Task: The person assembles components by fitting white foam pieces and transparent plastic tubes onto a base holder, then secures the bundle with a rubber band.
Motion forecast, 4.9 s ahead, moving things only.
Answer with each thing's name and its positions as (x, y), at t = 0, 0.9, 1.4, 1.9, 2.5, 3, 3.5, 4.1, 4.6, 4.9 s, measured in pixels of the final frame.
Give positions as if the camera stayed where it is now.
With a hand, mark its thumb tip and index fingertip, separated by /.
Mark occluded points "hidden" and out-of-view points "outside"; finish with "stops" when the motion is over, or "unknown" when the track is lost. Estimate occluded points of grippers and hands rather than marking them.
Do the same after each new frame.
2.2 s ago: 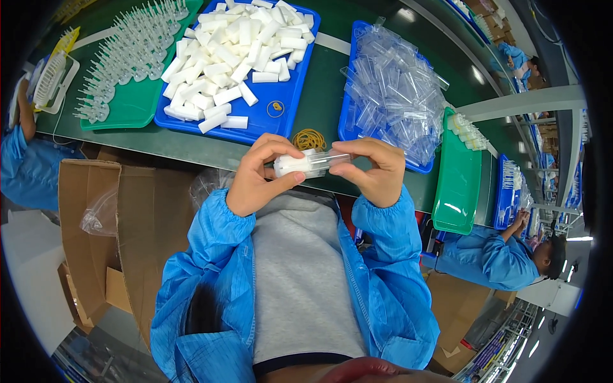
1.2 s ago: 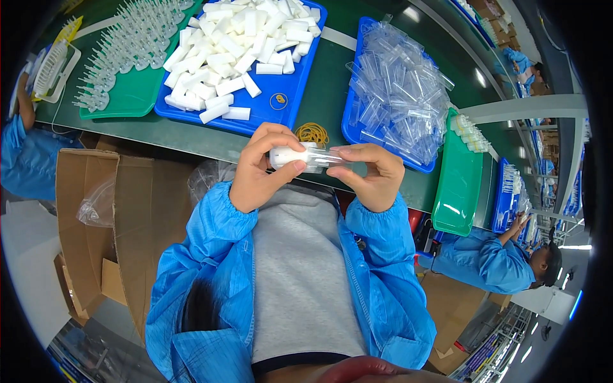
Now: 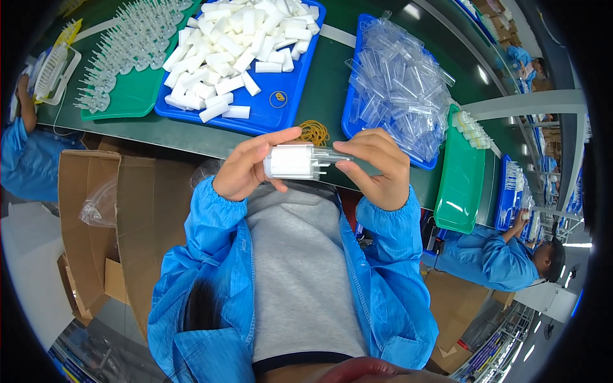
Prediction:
pronged holder filled with white foam: (292, 162) (286, 173) (296, 179) (298, 163) (304, 162) (307, 169) (305, 170) stops
clear plastic tube: (330, 156) (296, 162) (299, 168) hidden hidden hidden hidden hidden hidden hidden
clear plastic tube: hidden hidden hidden hidden (353, 146) (333, 159) (324, 165) (326, 162) (335, 161) (331, 164)
left hand: (265, 137)/(297, 134) (244, 141)/(281, 150) (260, 151)/(291, 159) (282, 170)/(290, 143) (299, 182)/(304, 145) (308, 178)/(313, 154) (306, 180)/(308, 160) (304, 180)/(307, 159) (306, 175)/(308, 157) (305, 171)/(304, 157)
right hand: (339, 166)/(340, 144) (322, 172)/(313, 149) (325, 178)/(316, 157) (384, 123)/(376, 110) (357, 158)/(362, 131) (339, 167)/(338, 143) (331, 182)/(331, 153) (348, 173)/(347, 158) (349, 173)/(343, 149) (342, 176)/(341, 156)

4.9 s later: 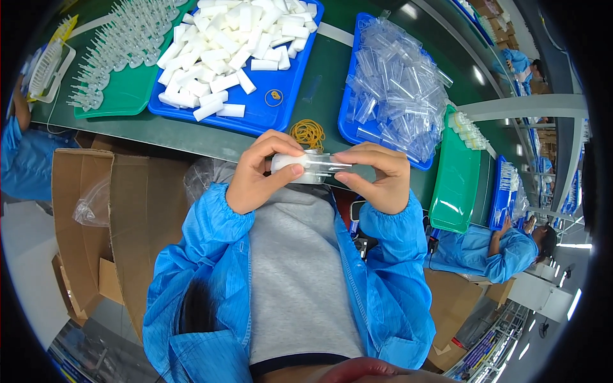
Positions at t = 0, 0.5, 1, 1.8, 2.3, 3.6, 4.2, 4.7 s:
pronged holder filled with white foam: (297, 168) (297, 176) (291, 181) (317, 189) (274, 160) outside outside (373, 12)
clear plastic tube: (328, 164) (329, 167) (317, 170) (314, 181) hidden hidden hidden hidden
yellow rubber band: hidden hidden hidden hidden hidden hidden (381, 82) (411, 37)
left hand: (301, 171)/(300, 156) (302, 183)/(306, 163) (251, 164)/(294, 144) (297, 190)/(315, 169) (297, 181)/(298, 150) (385, 66)/outside outside (392, 54)/outside
right hand: (339, 177)/(338, 156) (341, 175)/(339, 155) (333, 179)/(335, 155) (352, 174)/(329, 170) (310, 143)/(308, 135) (312, 118)/(307, 104) (380, 95)/(391, 85) (405, 56)/(415, 7)

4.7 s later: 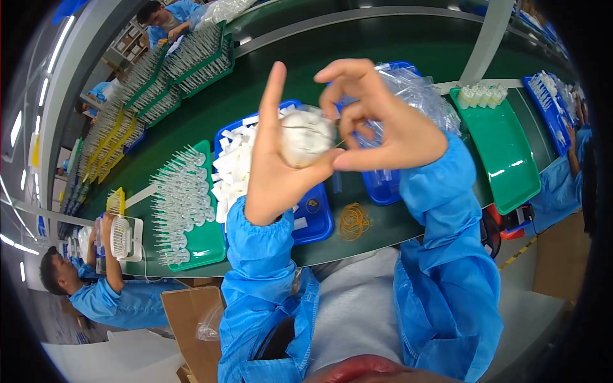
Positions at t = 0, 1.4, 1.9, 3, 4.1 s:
pronged holder filled with white foam: (306, 137) (319, 146) (332, 104) (339, 120) (318, 118)
yellow rubber band: (338, 143) hidden (333, 105) (342, 117) (325, 119)
left hand: (344, 155)/(279, 68) (348, 149)/(338, 125) (333, 143)/(320, 96) (325, 157)/(310, 107) (312, 153)/(280, 95)
right hand: (343, 166)/(324, 107) (318, 179)/(311, 126) (343, 97)/(333, 74) (380, 74)/(320, 91) (345, 135)/(320, 90)

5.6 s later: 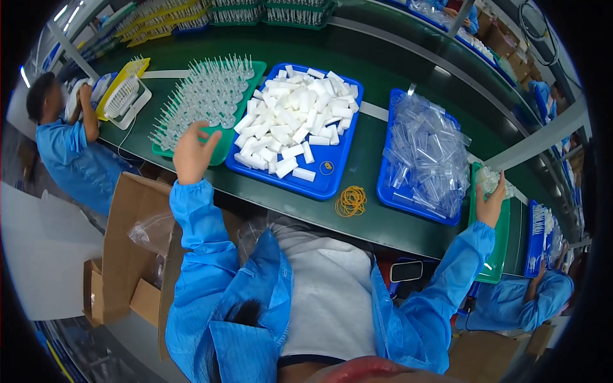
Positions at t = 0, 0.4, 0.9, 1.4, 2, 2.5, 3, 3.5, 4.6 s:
clear base holder with white prongs: hidden hidden (221, 118) (234, 106) (238, 102) (300, 133) (304, 138) (315, 149) (338, 149)
white foam piece: hidden hidden hidden (307, 159) (319, 144) (321, 223) hidden hidden (364, 262)
left hand: (213, 127)/(201, 114) (219, 131)/(212, 123) (224, 124)/(220, 115) (232, 119)/(224, 104) (235, 118)/(222, 103) (300, 145)/(290, 128) (303, 149)/(291, 133) (307, 156)/(294, 139) (367, 279)/(381, 265)
right hand: (482, 186)/(502, 172) (412, 197)/(419, 162) (364, 179)/(360, 156) (313, 169)/(311, 152) (326, 147)/(323, 133) (326, 135)/(321, 122) (337, 117)/(337, 97) (351, 121)/(350, 94) (345, 137)/(342, 132)

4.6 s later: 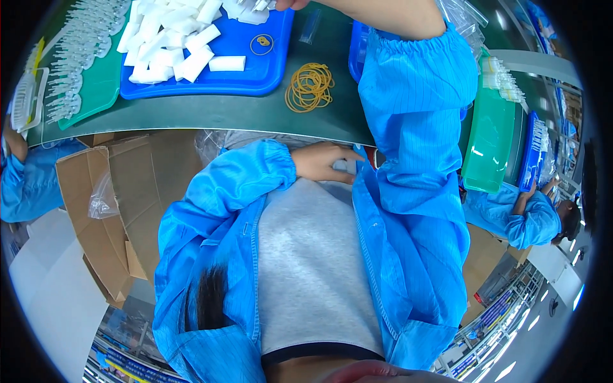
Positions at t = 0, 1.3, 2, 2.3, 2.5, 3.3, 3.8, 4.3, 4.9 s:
clear base holder with white prongs: (255, 6) (229, 51) (225, 49) (222, 50) (222, 49) (225, 47) (220, 43) (216, 48) (209, 55)
white foam piece: (342, 166) outside outside (257, 1) outside (239, 5) (214, 23) (212, 24) (202, 39)
left hand: (349, 183)/(366, 162) (142, 20)/outside (152, 18)/outside (149, 23)/outside (153, 27)/outside (160, 38)/(172, 8) (162, 36)/(170, 10) (156, 40)/(166, 10) (152, 45)/(163, 18)
right hand: outside outside (320, 6)/outside outside outside outside (232, 13)/(223, 10) (253, 23)/(224, 3) (254, 55)/(226, 30)

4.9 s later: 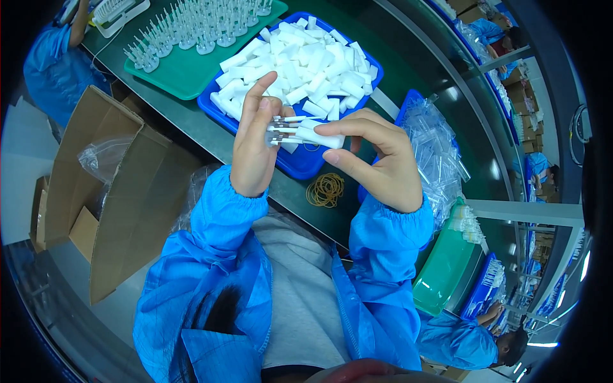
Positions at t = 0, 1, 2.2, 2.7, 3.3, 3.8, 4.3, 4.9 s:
clear base holder with white prongs: (289, 131) (296, 140) (285, 114) (293, 118) (295, 125) (302, 144) (279, 115) (292, 116)
white foam piece: (321, 136) (296, 141) (289, 124) (292, 127) (293, 133) (306, 157) (273, 124) (292, 126)
white foam piece: hidden hidden (340, 117) (367, 119) (339, 120) (310, 133) (272, 112) (288, 114)
white foam piece: hidden hidden hidden (336, 105) (336, 105) (336, 105) (314, 107) (354, 103)
left hand: (267, 96)/(275, 77) (274, 96)/(303, 82) (262, 121)/(266, 90) (269, 128)/(272, 92) (270, 131)/(277, 95) (281, 153)/(292, 115) (249, 116)/(262, 90) (264, 120)/(270, 92)
right hand: (328, 158)/(324, 134) (313, 151)/(296, 140) (340, 130)/(352, 120) (362, 132)/(379, 111) (364, 136)/(359, 120) (335, 155)/(329, 137) (321, 120)/(320, 106) (361, 117)/(364, 100)

